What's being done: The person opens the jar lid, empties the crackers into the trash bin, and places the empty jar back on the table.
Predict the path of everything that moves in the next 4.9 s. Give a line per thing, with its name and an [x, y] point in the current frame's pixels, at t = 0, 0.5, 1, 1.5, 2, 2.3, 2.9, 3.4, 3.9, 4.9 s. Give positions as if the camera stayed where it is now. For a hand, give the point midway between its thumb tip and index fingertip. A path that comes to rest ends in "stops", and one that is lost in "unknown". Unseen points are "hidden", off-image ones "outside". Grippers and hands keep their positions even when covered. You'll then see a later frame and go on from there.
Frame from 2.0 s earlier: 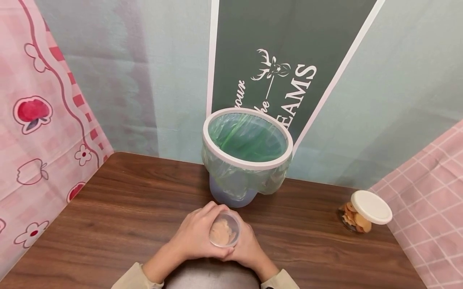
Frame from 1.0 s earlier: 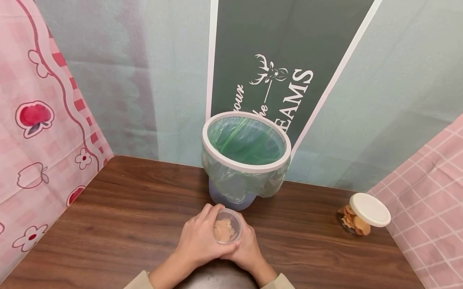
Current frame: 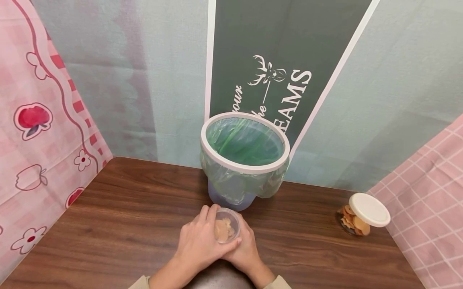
clear plastic jar: [226, 233] [225, 231] [226, 232] [222, 243] [223, 242] [223, 239] [222, 237] stops
translucent round jar lid: [225, 226] [224, 225] [225, 225] [221, 240] [222, 238] [215, 222] [210, 218] [202, 212] [199, 210] [197, 209]
bunch of round crackers: [224, 230] [224, 230] [225, 230] [218, 244] [219, 242] [223, 238] [222, 236] [218, 235] stops
left hand: [232, 226] [229, 226] [236, 224] [240, 250] [238, 244] [233, 226] [226, 218] [219, 211] [215, 210] [211, 207]
right hand: [222, 231] [222, 230] [224, 228] [215, 243] [217, 245] [215, 239] stops

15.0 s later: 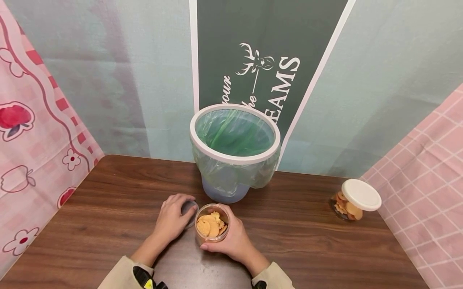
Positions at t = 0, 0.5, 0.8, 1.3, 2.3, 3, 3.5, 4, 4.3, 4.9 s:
clear plastic jar: [212, 226] [212, 226] [212, 226] [212, 226] [212, 228] [213, 228] [212, 227] [212, 227] [214, 227] [223, 235]
bunch of round crackers: [211, 225] [211, 225] [211, 225] [211, 225] [211, 227] [211, 227] [210, 227] [211, 227] [213, 227] [222, 234]
left hand: [198, 205] [198, 206] [198, 205] [198, 204] [196, 181] [190, 143] [200, 135] [203, 138] stops
right hand: [209, 228] [209, 228] [210, 228] [210, 228] [209, 229] [209, 231] [208, 231] [209, 230] [211, 231] [220, 235]

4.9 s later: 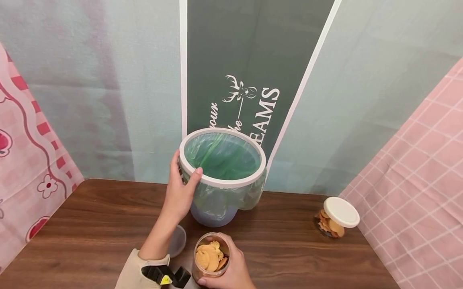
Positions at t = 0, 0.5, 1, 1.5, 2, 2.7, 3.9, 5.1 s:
clear plastic jar: [211, 258] [220, 258] [238, 242] [256, 218] [272, 188] [277, 150] [256, 145] [247, 146]
bunch of round crackers: [211, 257] [220, 258] [237, 242] [254, 218] [270, 189] [274, 150] [251, 146] [239, 151]
right hand: [208, 259] [217, 259] [233, 245] [251, 221] [268, 191] [276, 148] [258, 143] [246, 146]

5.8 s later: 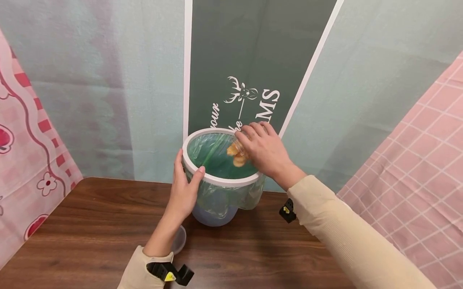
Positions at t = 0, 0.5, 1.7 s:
clear plastic jar: [250, 144] [253, 141] [251, 133]

